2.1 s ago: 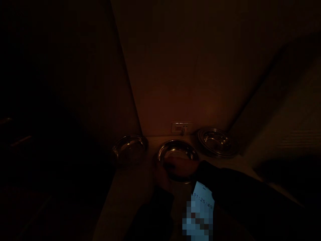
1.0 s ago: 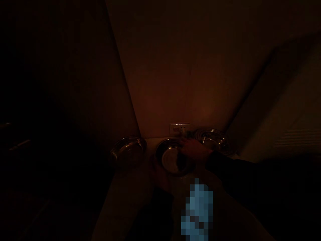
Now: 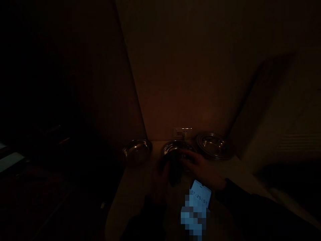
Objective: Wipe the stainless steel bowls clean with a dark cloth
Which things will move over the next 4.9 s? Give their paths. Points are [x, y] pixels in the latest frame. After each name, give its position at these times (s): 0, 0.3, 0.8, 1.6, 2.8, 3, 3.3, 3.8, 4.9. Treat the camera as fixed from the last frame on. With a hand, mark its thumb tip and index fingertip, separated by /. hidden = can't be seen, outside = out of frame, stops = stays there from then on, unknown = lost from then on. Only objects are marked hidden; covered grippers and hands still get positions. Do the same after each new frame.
dark cloth: [174, 166] [175, 171] [170, 179] [156, 188] [159, 203] [161, 204] [161, 204] [161, 204] hidden
stainless steel bowl: [178, 152] [178, 152] [178, 152] [178, 152] [178, 152] [178, 152] [178, 152] [179, 155] [182, 165]
left hand: [170, 161]/[169, 156] [159, 163]/[161, 160] [160, 177]/[159, 178] [141, 207]/[145, 189] [154, 219]/[152, 201] [152, 210]/[151, 195] [159, 180]/[159, 177] [169, 159]/[165, 156] [163, 149]/[163, 152]
right hand: [180, 159]/[176, 152] [188, 157]/[184, 149] [173, 182]/[170, 165] [163, 204]/[153, 199] [184, 201]/[175, 188] [201, 185]/[192, 177] [204, 168]/[201, 168] [195, 157]/[194, 157] [219, 160]/[217, 163]

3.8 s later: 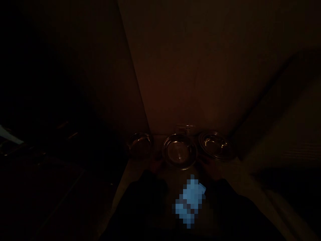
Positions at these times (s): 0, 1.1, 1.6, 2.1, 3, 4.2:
stainless steel bowl: [179, 151] [181, 159] stops
stack of stainless steel bowls: [216, 145] [216, 145] [216, 145] [216, 146] [222, 144] [189, 147]
left hand: [169, 156]/[165, 152] [163, 146]/[164, 149] unknown
right hand: [194, 156]/[193, 155] [217, 162]/[215, 164] [239, 151]/[237, 152] [235, 147]/[233, 147] [241, 143]/[238, 145] [205, 143]/[203, 144]

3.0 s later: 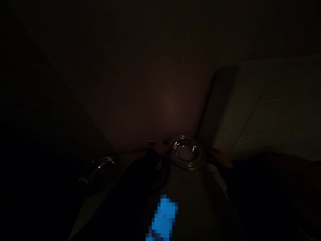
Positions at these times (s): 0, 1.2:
stack of stainless steel bowls: [187, 152] [154, 165]
left hand: [173, 146]/[171, 144] [134, 163]/[135, 165]
right hand: [202, 148]/[201, 149] [169, 157]/[169, 157]

